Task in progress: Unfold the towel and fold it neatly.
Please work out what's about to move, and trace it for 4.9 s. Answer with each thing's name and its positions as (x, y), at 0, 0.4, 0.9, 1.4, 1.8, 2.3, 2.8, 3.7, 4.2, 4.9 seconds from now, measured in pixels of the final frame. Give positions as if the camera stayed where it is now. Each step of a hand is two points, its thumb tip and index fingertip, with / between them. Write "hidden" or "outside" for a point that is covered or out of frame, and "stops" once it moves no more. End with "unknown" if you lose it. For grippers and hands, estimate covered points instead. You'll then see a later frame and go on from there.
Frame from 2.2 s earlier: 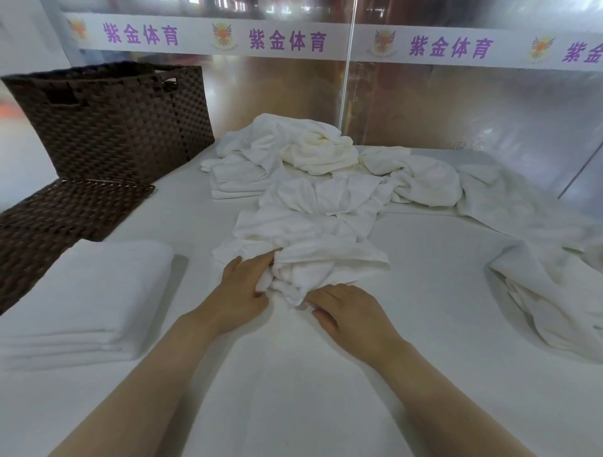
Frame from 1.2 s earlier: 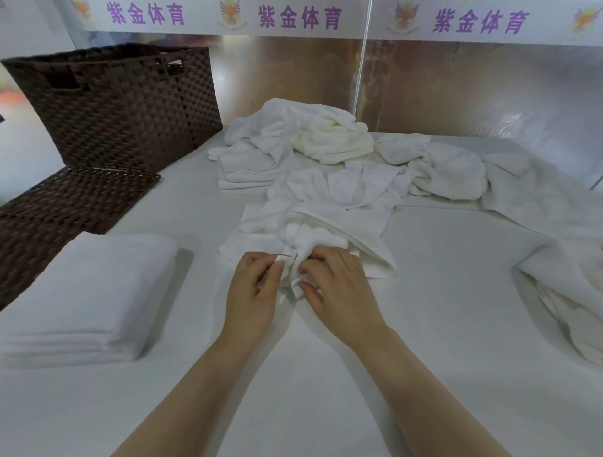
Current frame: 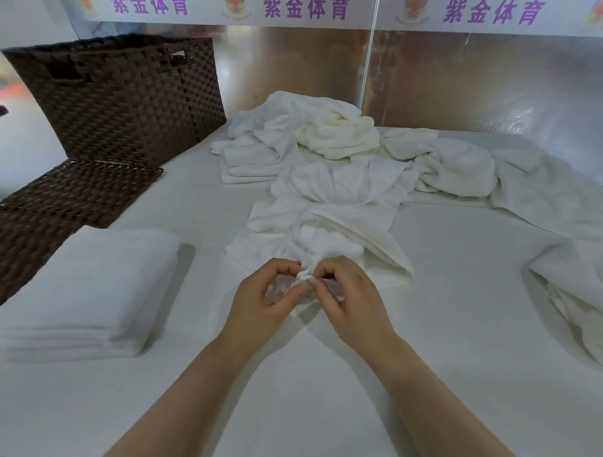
white towel with small dark label: (316, 240) (300, 240) (320, 244) (328, 228) (312, 203) (302, 164) (293, 165) (318, 157) (344, 137) (337, 162)
left hand: (310, 281)/(305, 272) (303, 284)/(305, 278) (287, 272)/(286, 271) (219, 201)/(218, 195) (187, 91)/(185, 83) outside outside outside outside outside
right hand: (313, 278)/(317, 281) (339, 231)/(342, 217) (341, 205)/(353, 207) (449, 157)/(445, 171) (534, 126)/(499, 150) (568, 95)/(548, 128) outside outside outside outside

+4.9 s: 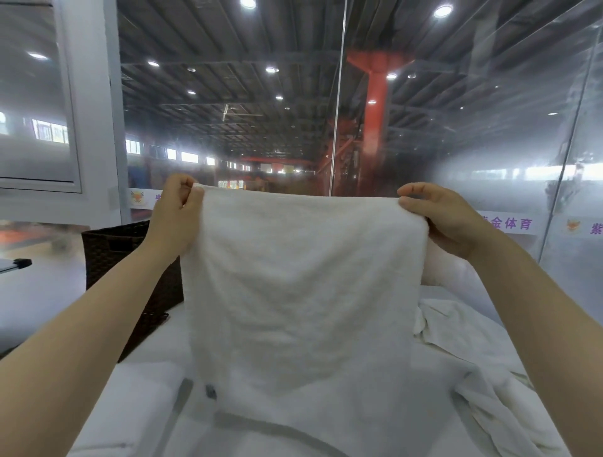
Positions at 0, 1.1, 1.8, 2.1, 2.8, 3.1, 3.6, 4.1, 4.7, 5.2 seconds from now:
white towel with small dark label: (303, 311) (299, 358) (302, 356) (301, 369) (301, 386) (296, 388) (296, 395) (297, 396) (301, 397) (301, 401)
left hand: (199, 184)/(200, 185) (229, 279)/(229, 278) (249, 266)/(249, 268) (237, 292)/(237, 294) (227, 375)/(221, 386) (211, 381)/(214, 379) (203, 394)/(211, 391) (201, 405)/(203, 412) (208, 399)/(212, 379) (303, 377)/(299, 355)
right hand: (399, 200)/(395, 193) (367, 285)/(361, 285) (369, 278)/(367, 277) (375, 304)/(374, 304) (379, 384)/(377, 387) (372, 384)/(375, 402) (378, 417)/(394, 416) (382, 430)/(395, 420) (375, 430)/(370, 398) (317, 385)/(322, 362)

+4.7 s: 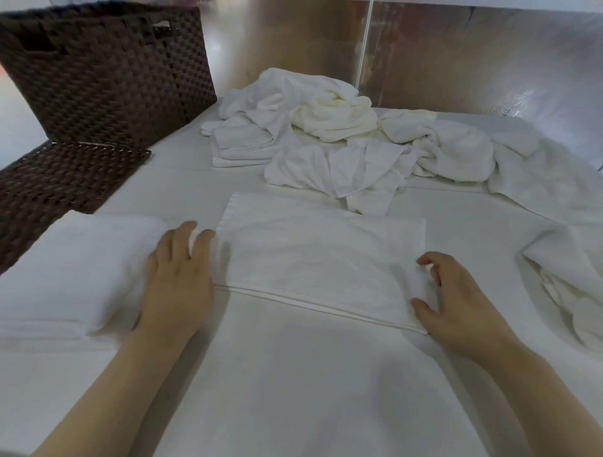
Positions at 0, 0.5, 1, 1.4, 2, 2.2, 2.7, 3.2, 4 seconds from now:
white towel with small dark label: (320, 259) (320, 257) (326, 265) (332, 278) (320, 273) (321, 271) (320, 266) (304, 250) (271, 273)
left hand: (199, 263)/(203, 238) (324, 235)/(319, 207) (289, 230)/(275, 203) (328, 254)/(326, 227) (440, 368)/(443, 341) (441, 374)/(438, 342) (408, 278)/(418, 270) (262, 260)/(268, 236) (196, 291)/(196, 283)
right hand: (415, 302)/(416, 267) (342, 245)/(350, 217) (396, 242)/(414, 219) (428, 246)/(441, 233) (415, 237)/(427, 245) (419, 240)/(425, 245) (415, 195)/(413, 195) (319, 163)/(314, 163) (241, 210)/(248, 206)

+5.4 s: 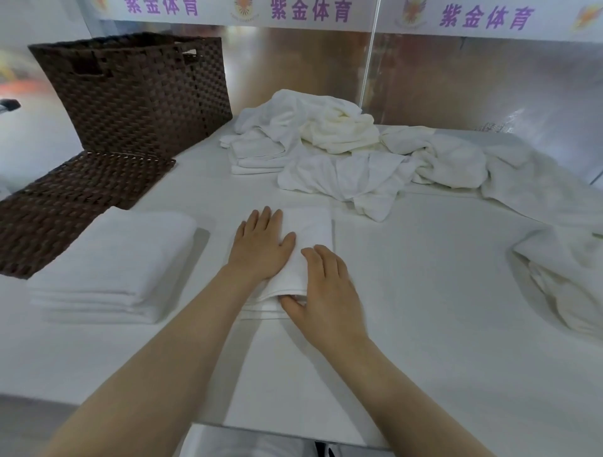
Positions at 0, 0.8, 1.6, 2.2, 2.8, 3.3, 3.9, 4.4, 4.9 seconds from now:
white towel with small dark label: (292, 262) (296, 263) (291, 265) (295, 307) (257, 272) (107, 122) (103, 234) (108, 233) (124, 226)
left hand: (291, 233)/(276, 207) (293, 235)/(279, 208) (273, 213)/(274, 207) (273, 265)/(272, 253) (236, 238)/(237, 226) (81, 127)/(98, 98) (42, 288)/(77, 240) (87, 222)/(107, 207) (119, 235)/(127, 217)
right hand: (281, 294)/(306, 254) (313, 289)/(310, 258) (308, 225)/(329, 207) (301, 251)/(301, 242) (272, 216)/(277, 208) (180, 145)/(150, 116) (145, 271)/(120, 250) (146, 240)/(141, 212) (160, 248)/(154, 221)

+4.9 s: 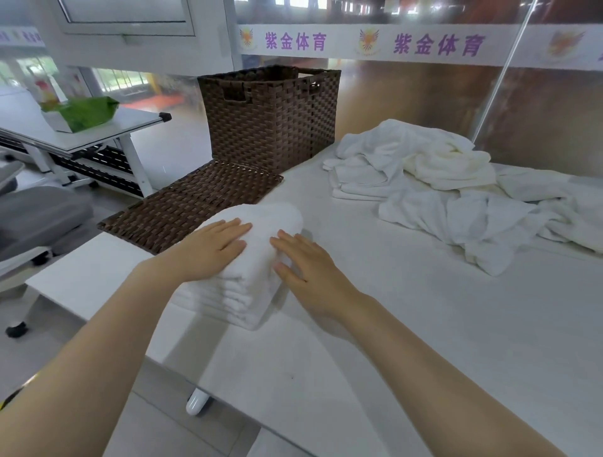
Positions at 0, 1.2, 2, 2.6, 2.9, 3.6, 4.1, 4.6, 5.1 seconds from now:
white towel with small dark label: (256, 237) (345, 218) stops
white towel: (464, 221) (461, 213) (456, 255) (468, 261) (470, 268) (489, 280) (494, 294) (508, 309) (508, 314)
left hand: (246, 242)/(248, 226) (432, 281)/(426, 265) (383, 229)/(389, 237) (406, 239)/(396, 215) (406, 240)/(417, 223) (437, 220)/(436, 229) (476, 203)/(477, 204) (472, 224)/(472, 225) (490, 181)/(485, 189)
right hand: (277, 261)/(273, 235) (468, 263)/(474, 251) (554, 305)/(541, 295) (469, 285)/(488, 271) (512, 287)/(521, 291) (596, 284)/outside (542, 323)/(553, 300) (566, 353)/(573, 353) (555, 331)/(552, 321)

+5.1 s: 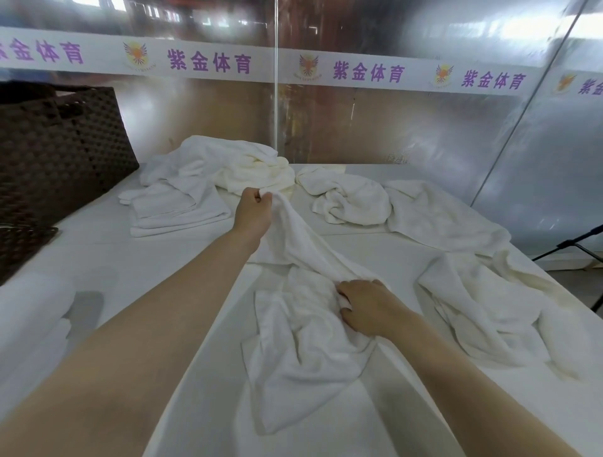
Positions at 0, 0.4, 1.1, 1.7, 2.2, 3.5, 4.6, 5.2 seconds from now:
white towel: (306, 306) (317, 283) (315, 283) (297, 315) (249, 324) (275, 289) (256, 288) (259, 290)
left hand: (266, 192)/(266, 200) (234, 175)/(236, 180) (175, 171)/(180, 173) (287, 261)/(285, 258) (236, 314)/(233, 309) (204, 307)/(215, 302) (198, 315)/(199, 296) (211, 311)/(210, 311)
right hand: (339, 306)/(339, 296) (350, 287)/(337, 281) (356, 281)/(366, 285) (289, 277)/(306, 255) (281, 340)/(277, 323) (340, 327)/(367, 329) (222, 316)/(224, 319) (223, 313)/(232, 323)

